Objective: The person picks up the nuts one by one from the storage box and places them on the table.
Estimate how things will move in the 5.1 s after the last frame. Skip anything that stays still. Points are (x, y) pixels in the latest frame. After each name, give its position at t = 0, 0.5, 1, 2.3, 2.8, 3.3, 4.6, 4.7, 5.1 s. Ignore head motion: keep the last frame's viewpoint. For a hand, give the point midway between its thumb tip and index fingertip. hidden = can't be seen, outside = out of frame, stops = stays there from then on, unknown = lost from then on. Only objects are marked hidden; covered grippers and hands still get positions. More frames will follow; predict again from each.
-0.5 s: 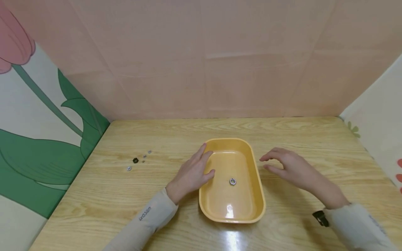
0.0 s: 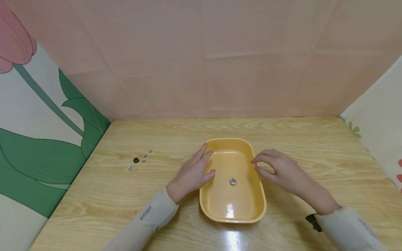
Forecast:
right hand: (262, 166) (251, 173) (243, 177) (238, 182) (239, 183) (240, 184) (236, 179) stops

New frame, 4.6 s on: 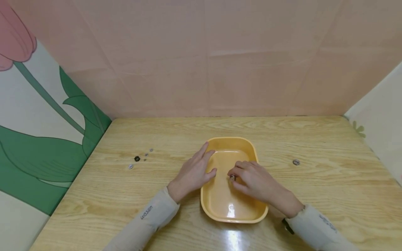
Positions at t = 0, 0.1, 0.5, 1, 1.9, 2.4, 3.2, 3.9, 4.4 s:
silver hex nut: (232, 178) (231, 178) (231, 176) (233, 172) (254, 165) (265, 165) (284, 168) (296, 171) (301, 173)
right hand: (237, 179) (237, 179) (237, 177) (239, 173) (259, 166) (270, 167) (289, 170) (300, 174) (304, 176)

